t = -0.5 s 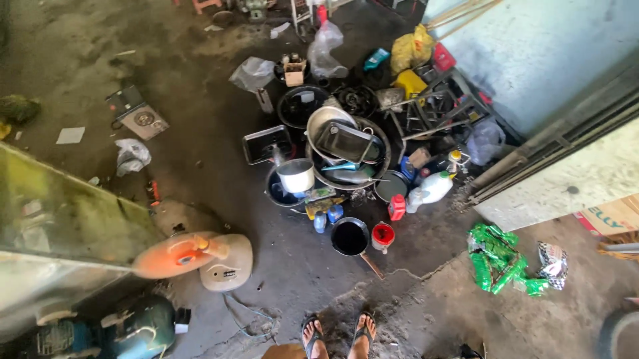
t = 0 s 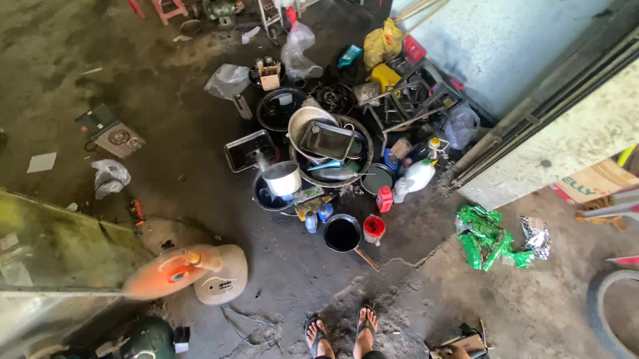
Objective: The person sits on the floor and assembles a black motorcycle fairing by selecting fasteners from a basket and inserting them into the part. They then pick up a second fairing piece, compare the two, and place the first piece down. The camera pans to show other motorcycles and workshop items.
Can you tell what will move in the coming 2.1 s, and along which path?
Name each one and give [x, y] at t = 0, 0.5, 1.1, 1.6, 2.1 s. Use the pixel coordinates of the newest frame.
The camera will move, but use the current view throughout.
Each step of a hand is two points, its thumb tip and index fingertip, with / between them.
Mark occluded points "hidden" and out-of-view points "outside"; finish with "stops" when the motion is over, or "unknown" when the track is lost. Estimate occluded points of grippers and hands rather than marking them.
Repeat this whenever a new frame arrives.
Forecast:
left hand: [200, 270]/[205, 262] [186, 304]/[177, 305] [193, 305]/[199, 301] [172, 268]/[173, 267] [170, 270]/[172, 271]
right hand: [364, 319]/[371, 315] outside outside unknown

